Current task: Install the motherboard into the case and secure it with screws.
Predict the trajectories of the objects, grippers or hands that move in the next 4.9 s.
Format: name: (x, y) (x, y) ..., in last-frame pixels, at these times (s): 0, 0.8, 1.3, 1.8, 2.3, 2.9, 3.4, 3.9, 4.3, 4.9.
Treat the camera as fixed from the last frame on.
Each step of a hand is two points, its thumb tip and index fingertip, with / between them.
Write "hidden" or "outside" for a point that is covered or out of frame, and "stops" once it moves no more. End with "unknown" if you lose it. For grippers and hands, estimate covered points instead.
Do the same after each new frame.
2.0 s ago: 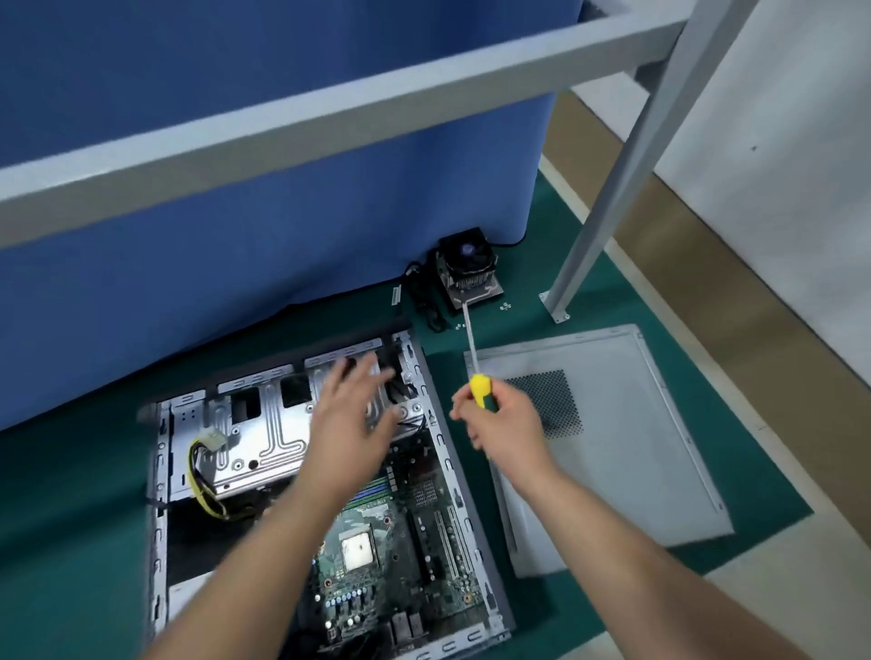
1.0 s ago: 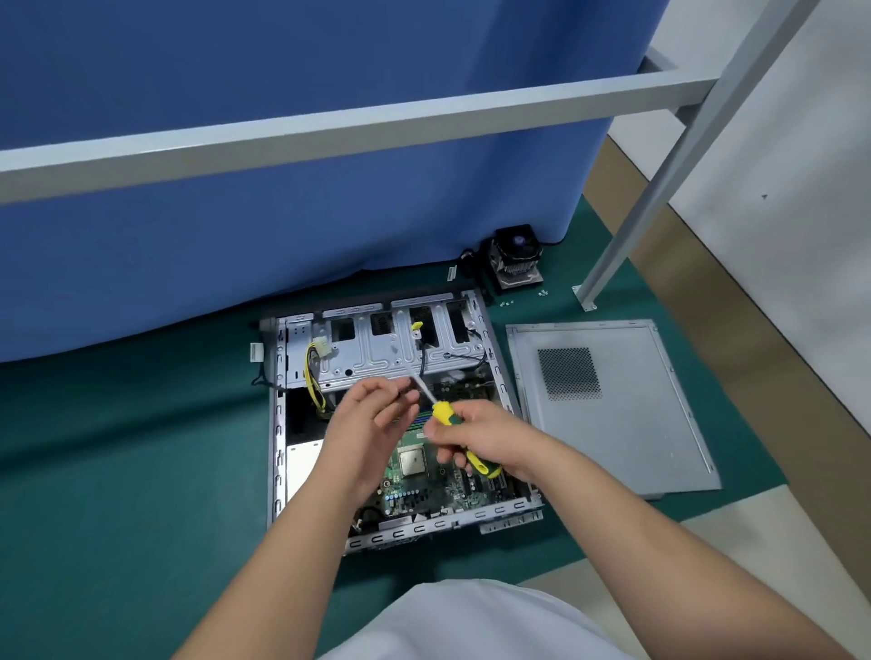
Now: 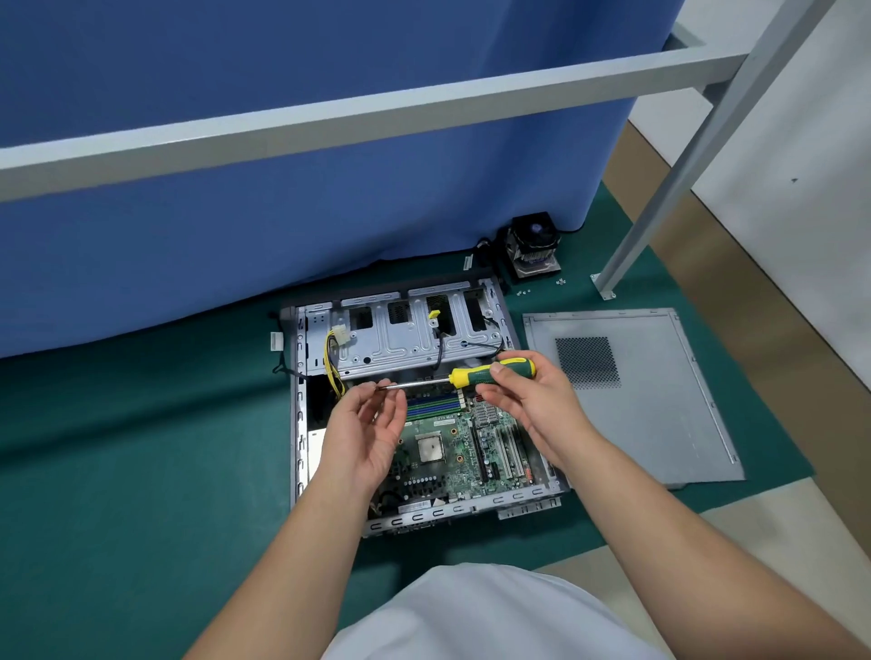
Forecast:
yellow and green screwdriver: (460, 377) (450, 379) (454, 379) (487, 367) (492, 377) (483, 384) (475, 386) (471, 385) (470, 382) (474, 390)
small silver screw: (380, 388) (368, 375) (373, 377) (432, 380) hidden hidden hidden hidden hidden hidden
left hand: (381, 389)/(383, 388) (373, 384)/(373, 374) (381, 386)/(379, 375) (368, 395)/(378, 380) (371, 416)/(371, 377) (368, 420)/(368, 428) stops
right hand: (493, 372)/(498, 357) (483, 377)/(483, 374) (483, 368)/(502, 370) (516, 354)/(524, 348) (498, 368)/(501, 350) (486, 377)/(487, 358) (474, 380)/(473, 360) (474, 373)/(461, 353) (471, 383)/(463, 357) (472, 377)/(477, 377)

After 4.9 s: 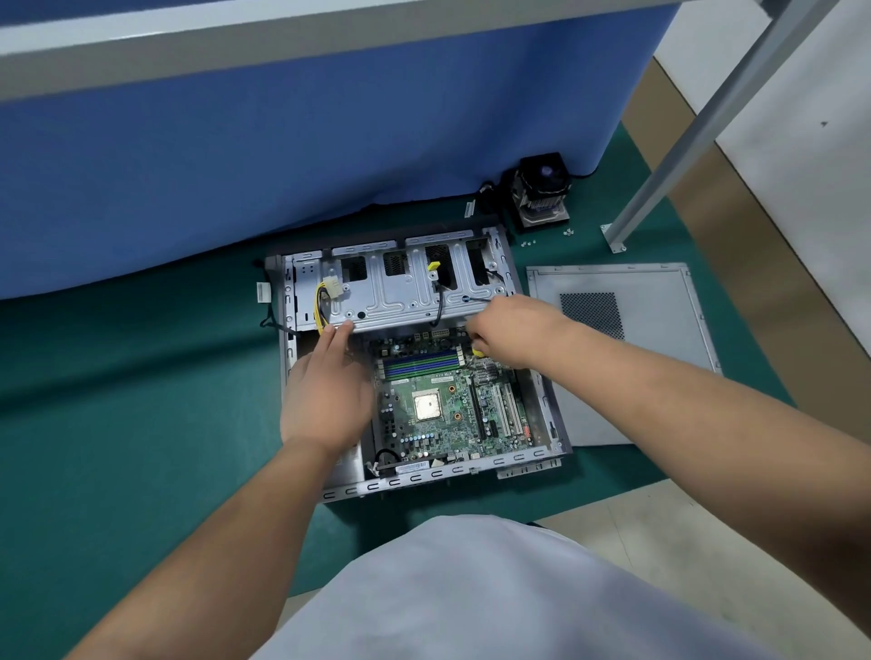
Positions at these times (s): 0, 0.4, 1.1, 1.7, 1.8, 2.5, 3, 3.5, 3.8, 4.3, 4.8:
yellow and green screwdriver: (478, 348) (477, 342) (477, 338) (471, 345) (475, 337) (492, 337) (512, 321) (551, 270) (567, 236) (538, 232) (570, 249)
left hand: (366, 378)/(363, 392) (365, 380)/(363, 392) (365, 379)/(363, 392) (365, 379)/(363, 392) (365, 380)/(363, 393) (368, 376)/(374, 374) (495, 307)/(509, 313) (541, 237)/(532, 235) (507, 234)/(494, 202) (504, 237)/(493, 206) (504, 242)/(489, 209)
right hand: (476, 335)/(481, 335) (494, 328)/(480, 321) (465, 340)/(484, 319) (475, 341)/(471, 322) (462, 332)/(486, 326) (489, 310)/(524, 322) (549, 336)/(544, 332) (541, 292)/(544, 291) (557, 247)/(560, 257) (537, 238)/(537, 244) (551, 260)/(545, 263)

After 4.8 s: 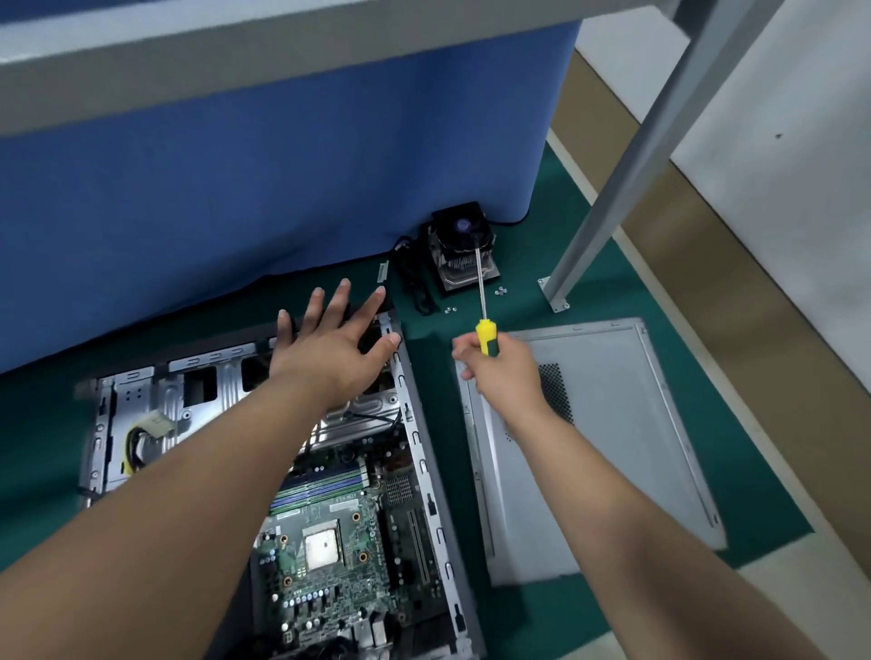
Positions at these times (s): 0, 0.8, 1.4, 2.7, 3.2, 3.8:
yellow and green screwdriver: (486, 331) (365, 499) (296, 555) (310, 503) (312, 499) (336, 510)
small silver screw: hidden (296, 557) (199, 499) (204, 529) (200, 534) (243, 559)
left hand: (394, 334)/(378, 289) (281, 567)/(291, 550) (193, 494)/(191, 491) (198, 548)/(219, 528) (201, 546)/(217, 521) outside
right hand: (464, 346)/(458, 350) (291, 562)/(312, 539) (291, 578)/(302, 563) (358, 491)/(368, 458) (349, 471)/(369, 463) (372, 477)/(397, 464)

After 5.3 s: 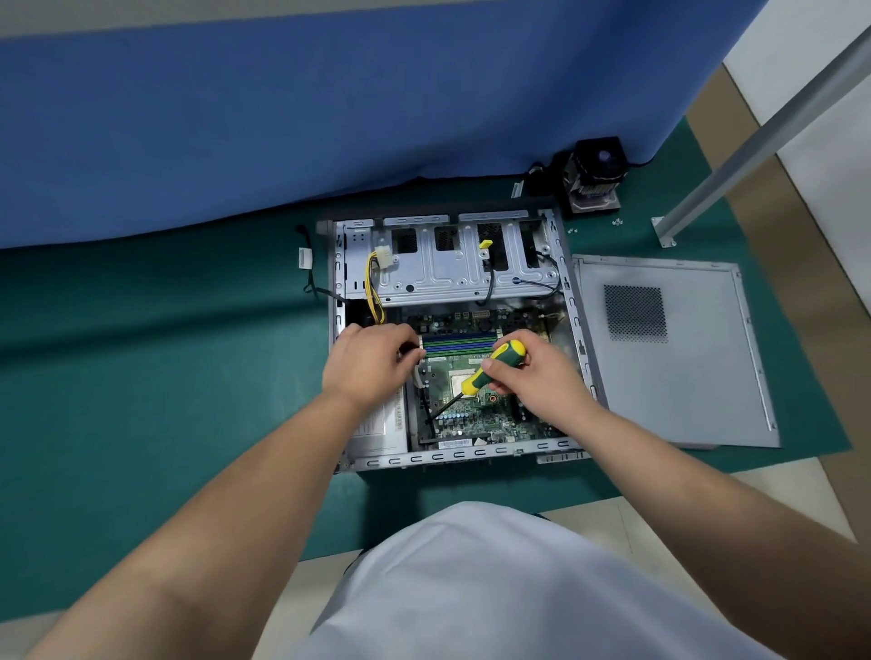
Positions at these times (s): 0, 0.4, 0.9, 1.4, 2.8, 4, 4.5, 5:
yellow and green screwdriver: (471, 386) (453, 401) (442, 407) (431, 415) (416, 425) (413, 426) (442, 404) (515, 370)
left hand: (423, 346)/(414, 345) (421, 345)/(412, 347) (423, 345)/(413, 345) (425, 347)/(416, 344) (428, 444)/(424, 412) (424, 443)/(419, 401) (444, 413)/(440, 391) (465, 366)/(469, 341)
right hand: (484, 361)/(495, 352) (458, 385)/(464, 363) (446, 397)/(450, 372) (433, 418)/(423, 386) (410, 440)/(406, 401) (408, 428)/(400, 399) (450, 385)/(463, 372) (528, 384)/(550, 385)

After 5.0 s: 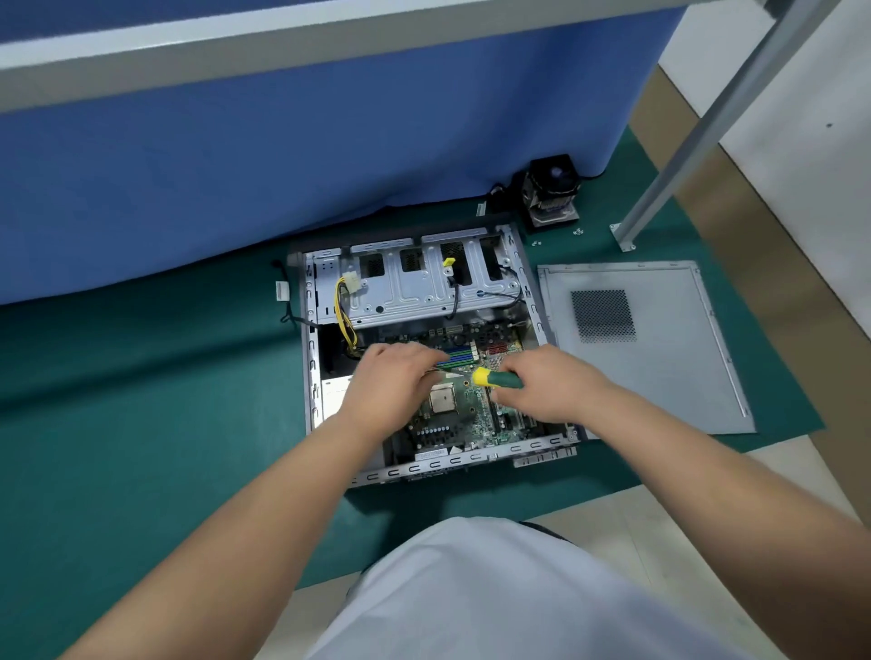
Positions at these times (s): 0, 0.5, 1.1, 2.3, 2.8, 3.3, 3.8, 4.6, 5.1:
yellow and green screwdriver: (482, 377) (485, 360) (487, 365) (494, 346) (506, 326) (594, 264) (551, 235) (550, 232) (569, 281)
left hand: (434, 378)/(437, 354) (378, 405)/(387, 397) (394, 433)/(378, 432) (424, 458)/(389, 465) (422, 371)/(437, 372) (471, 254)/(467, 222) (467, 253)/(460, 223) (466, 253)/(460, 224) (515, 286)/(519, 271)
right hand: (495, 390)/(516, 389) (491, 371)/(505, 373) (493, 370)/(502, 375) (498, 357)/(510, 359) (507, 337)/(504, 339) (573, 283)/(584, 282) (543, 241)/(539, 240) (542, 242)/(539, 242) (532, 293)/(537, 285)

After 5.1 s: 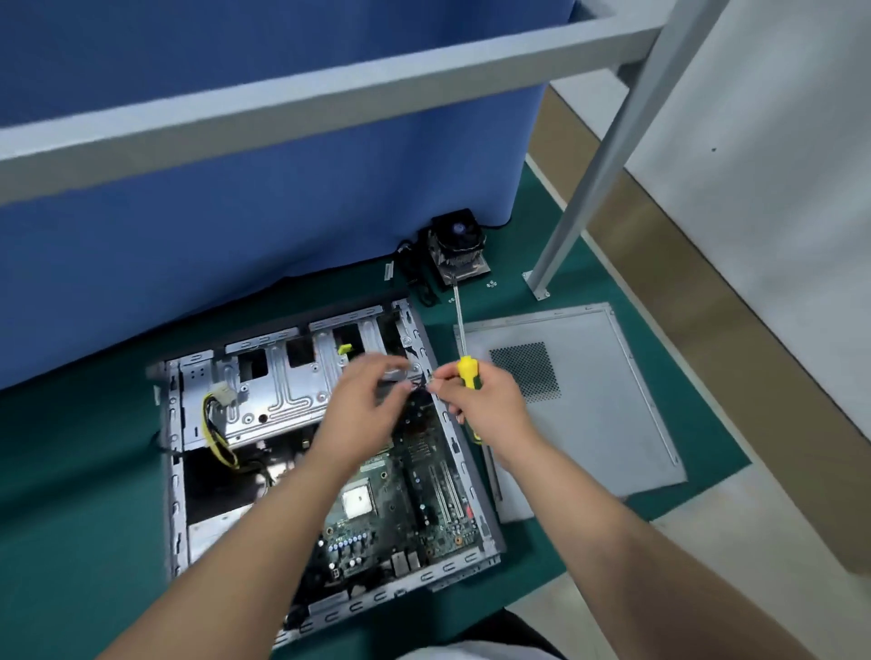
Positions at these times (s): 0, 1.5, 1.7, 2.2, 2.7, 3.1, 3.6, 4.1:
yellow and green screwdriver: (468, 367) (389, 443) (392, 429) (399, 426) (395, 428) (400, 426) (422, 431) (424, 491)
small silver screw: (427, 385) (302, 445) (302, 447) (300, 444) (298, 440) (304, 435) (351, 466) (398, 536)
left hand: (410, 381)/(414, 361) (294, 437)/(303, 433) (294, 443)/(302, 436) (298, 450)/(305, 449) (302, 449)/(318, 431) (307, 441)/(319, 430) (283, 463)/(294, 447) (282, 477)/(272, 427)
right hand: (430, 385)/(435, 376) (415, 439)/(413, 412) (420, 429)/(435, 390) (429, 409)/(450, 395) (425, 413)/(445, 399) (431, 408)/(454, 402) (447, 406)/(465, 392) (425, 481)/(428, 453)

